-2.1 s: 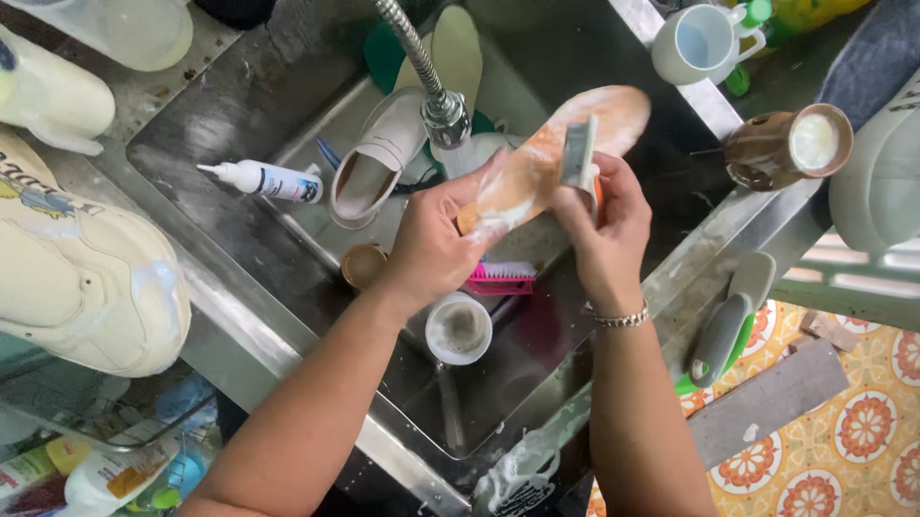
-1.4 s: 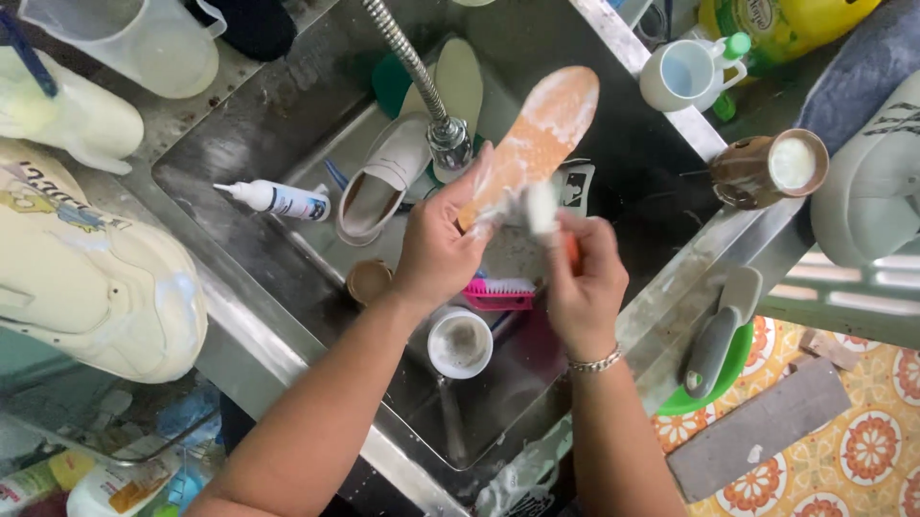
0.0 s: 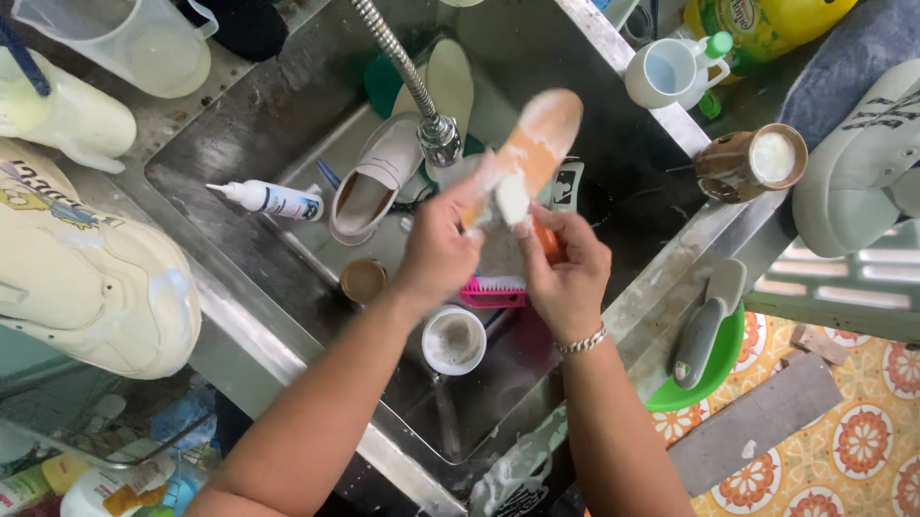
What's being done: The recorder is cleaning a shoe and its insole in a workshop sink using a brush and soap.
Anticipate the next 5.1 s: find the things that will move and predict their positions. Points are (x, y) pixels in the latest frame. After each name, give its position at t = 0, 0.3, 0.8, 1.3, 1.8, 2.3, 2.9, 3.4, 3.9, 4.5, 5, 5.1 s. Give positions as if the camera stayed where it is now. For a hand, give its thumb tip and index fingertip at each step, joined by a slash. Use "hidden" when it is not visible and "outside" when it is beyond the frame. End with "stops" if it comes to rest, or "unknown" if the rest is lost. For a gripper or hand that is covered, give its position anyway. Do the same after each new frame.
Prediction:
orange insole with yellow reverse: (526, 155) (520, 152) (539, 161) (539, 165) (534, 159) (518, 148) (548, 168) (486, 158) (489, 145) (483, 161) (537, 216) (535, 220)
white brush with orange grip: (529, 220) (522, 225) (533, 210) (528, 213) (523, 217) (524, 226) (545, 205) (587, 185) (597, 184) (607, 196) stops
left hand: (481, 230)/(494, 155) (476, 229)/(486, 152) (486, 238)/(501, 168) (497, 232)/(502, 168) (501, 228)/(497, 165) (491, 214)/(488, 150) (502, 233)/(506, 169) (458, 204)/(462, 162) (472, 178)/(464, 157) (465, 195)/(461, 144) (497, 292)/(502, 232) (497, 296)/(501, 235)
right hand: (522, 226)/(536, 221) (517, 235)/(529, 226) (530, 215)/(540, 210) (524, 218)/(536, 216) (517, 228)/(532, 219) (521, 234)/(537, 230) (541, 213)/(553, 208) (581, 187)/(594, 186) (595, 184)/(601, 187) (575, 185)/(580, 207) (555, 202)/(563, 195) (555, 205)/(565, 198)

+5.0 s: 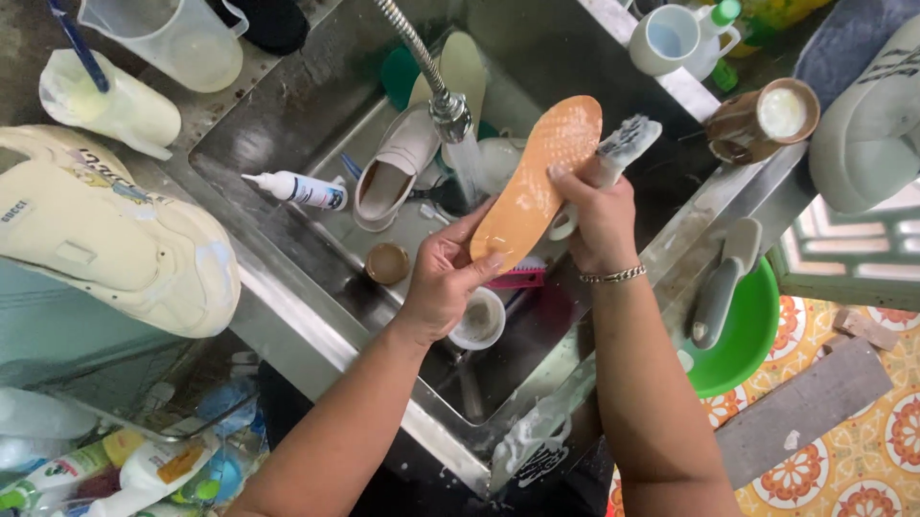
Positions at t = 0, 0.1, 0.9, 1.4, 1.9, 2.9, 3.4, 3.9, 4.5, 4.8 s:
orange insole with yellow reverse: (538, 184) (535, 186) (515, 202) (500, 226) (501, 151) (498, 200) (493, 212) (470, 205) (477, 218) (476, 214)
white brush with orange grip: (607, 165) (608, 165) (574, 170) (542, 191) (553, 176) (551, 186) (565, 182) (531, 199) stops
left hand: (500, 256)/(503, 200) (499, 258)/(502, 202) (498, 260)/(493, 204) (491, 251)/(472, 195) (490, 226)/(487, 184) (520, 237)/(507, 177) (519, 224)/(492, 201) (480, 199)/(467, 177) (478, 211)/(475, 199) (476, 211)/(477, 196)
right hand: (555, 172)/(563, 164) (555, 173)/(564, 166) (524, 192)/(562, 192) (504, 211)/(510, 208) (525, 193)/(547, 153) (534, 215)/(526, 203) (559, 181)/(553, 197) (524, 207)/(541, 189) (514, 212)/(529, 202) (517, 214)/(533, 201)

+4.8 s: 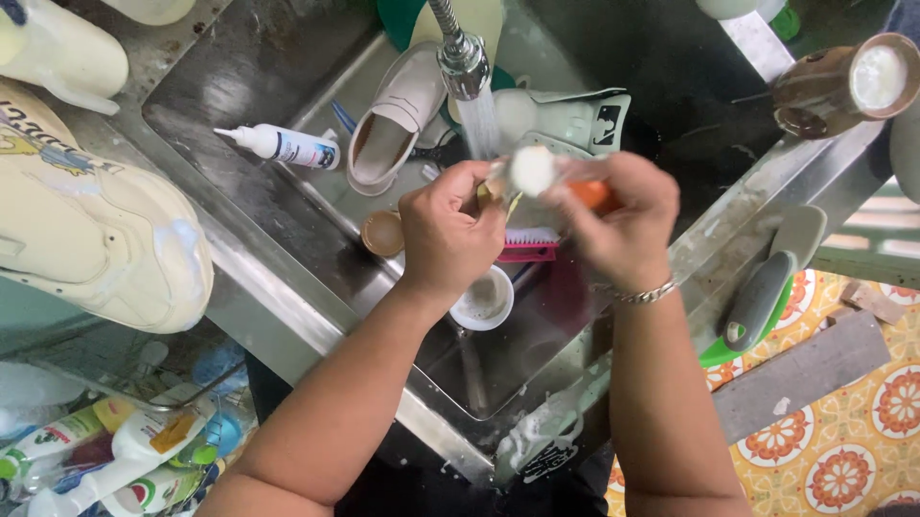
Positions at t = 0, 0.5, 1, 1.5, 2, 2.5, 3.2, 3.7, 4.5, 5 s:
orange insole with yellow reverse: (500, 190) (511, 225) (515, 232) (487, 169) (501, 112) (509, 116) (481, 95) (470, 124) (457, 132) (561, 78)
white brush with orange grip: (561, 181) (543, 206) (537, 203) (615, 121) (612, 119) (590, 140) (506, 211) stops
left hand: (500, 185)/(503, 168) (505, 185)/(504, 168) (509, 194)/(503, 173) (482, 147)/(476, 138) (490, 112)/(483, 92) (503, 127)/(485, 101) (469, 163)/(452, 145) (468, 202)/(467, 190) (442, 114)/(441, 148) (480, 91)/(495, 96)
right hand: (547, 190)/(567, 176) (529, 223)/(548, 188) (521, 226)/(543, 194) (602, 121)/(627, 125) (593, 125)/(606, 130) (563, 157)/(604, 129) (482, 104)/(469, 79) (490, 78)/(480, 60) (470, 110)/(459, 114) (557, 80)/(591, 32)

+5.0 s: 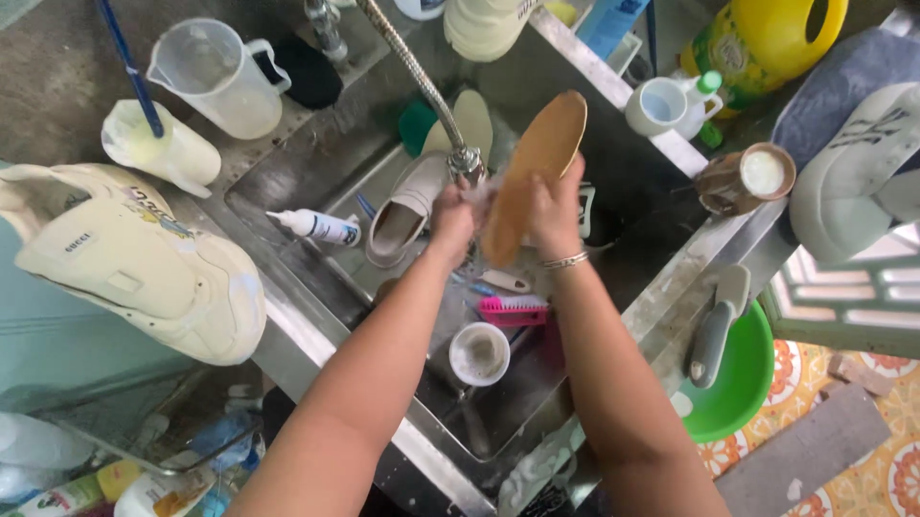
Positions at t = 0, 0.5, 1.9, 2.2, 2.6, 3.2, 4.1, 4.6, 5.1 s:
orange insole with yellow reverse: (532, 175) (534, 356) stops
white brush with orange grip: (502, 280) (502, 280) hidden hidden hidden (470, 261) (478, 294) (443, 286) (443, 286)
white loafer: (407, 208) (407, 208) (407, 208) (408, 192) (417, 195) (388, 336) (418, 404) (449, 432) (441, 407)
white brush with gray grip: (717, 325) (717, 325) (717, 325) (717, 325) (717, 325) (717, 325) (717, 325) (735, 308) hidden
left hand: (476, 183)/(489, 187) (482, 192)/(475, 176) (412, 178)/(408, 137) (414, 247)/(406, 237) (418, 215)/(418, 203) (378, 400)/(371, 357) (403, 492)/(435, 459) (423, 463)/(438, 443) (440, 419)/(446, 383)
right hand: (536, 175)/(560, 143) (485, 192)/(483, 180) (493, 257)/(497, 250) (491, 266)/(491, 245) (467, 290)/(488, 255) (492, 281)/(498, 261) (512, 287)/(505, 266) (692, 310)/(710, 302) (507, 337)/(496, 324)

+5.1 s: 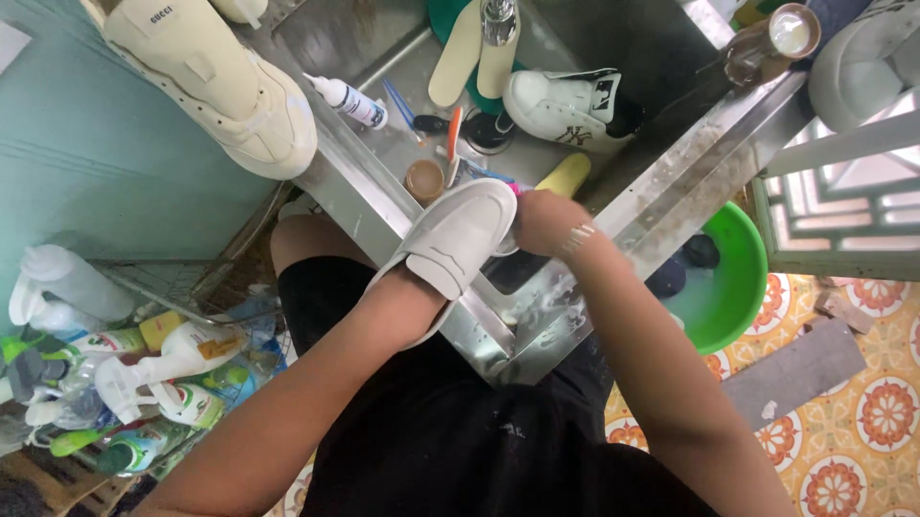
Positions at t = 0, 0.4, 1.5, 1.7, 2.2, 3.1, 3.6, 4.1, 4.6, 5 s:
white loafer: (450, 251) (443, 241) (447, 244) (463, 242) (443, 230) (460, 264) (470, 266) (465, 259) (456, 248) (462, 248)
left hand: (445, 284)/(453, 255) (447, 254)/(447, 228) (465, 238)/(461, 216) (473, 235)/(468, 215) (449, 237)/(449, 213) (508, 269)/(506, 253) (513, 279)/(514, 255) (504, 290)/(511, 255) (480, 275)/(505, 242) (474, 272)/(489, 245)
right hand: (513, 228)/(502, 218) (498, 212)/(503, 201) (784, 327)/(789, 304) (626, 218)/(629, 201) (504, 215)/(505, 207) (490, 325)/(494, 259) (479, 342)/(499, 262) (506, 312)/(546, 245) (494, 304)/(535, 233) (539, 283)/(592, 235)

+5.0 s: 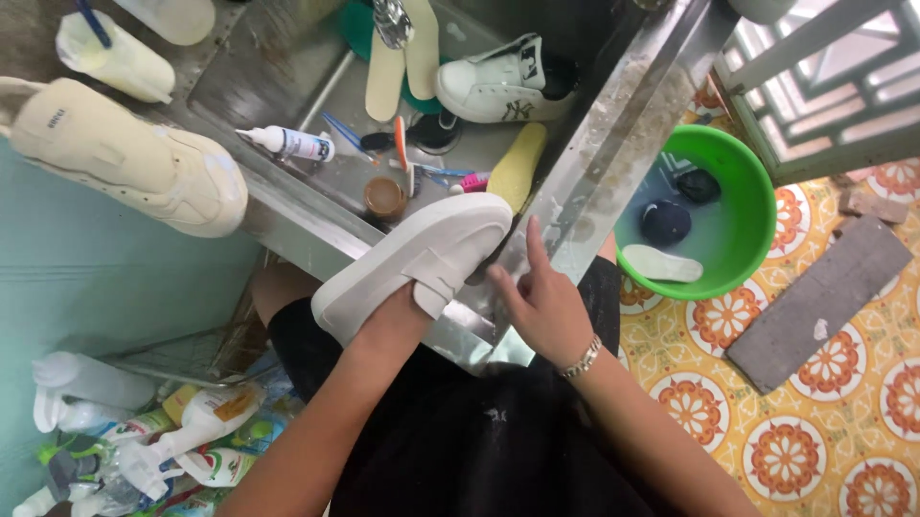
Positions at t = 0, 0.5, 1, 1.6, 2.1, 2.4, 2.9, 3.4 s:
white loafer: (414, 263) (431, 270) (429, 242) (435, 229) (433, 246) (434, 250) (453, 268) (458, 252)
white brush with gray grip: hidden hidden hidden hidden (477, 198) (496, 198) (615, 218) (569, 226)
left hand: (436, 282)/(444, 252) (434, 292)/(439, 254) (416, 214)/(439, 218) (418, 204)/(440, 212) (420, 213)/(444, 225) (418, 219)/(441, 227) (472, 251)/(479, 231) (517, 200)/(517, 201)
right hand: (490, 278)/(534, 216) (447, 338)/(472, 246) (437, 345)/(419, 285) (449, 199)/(448, 184) (476, 196)/(484, 183) (497, 203)/(505, 197) (598, 245)/(598, 211) (583, 231)/(576, 206)

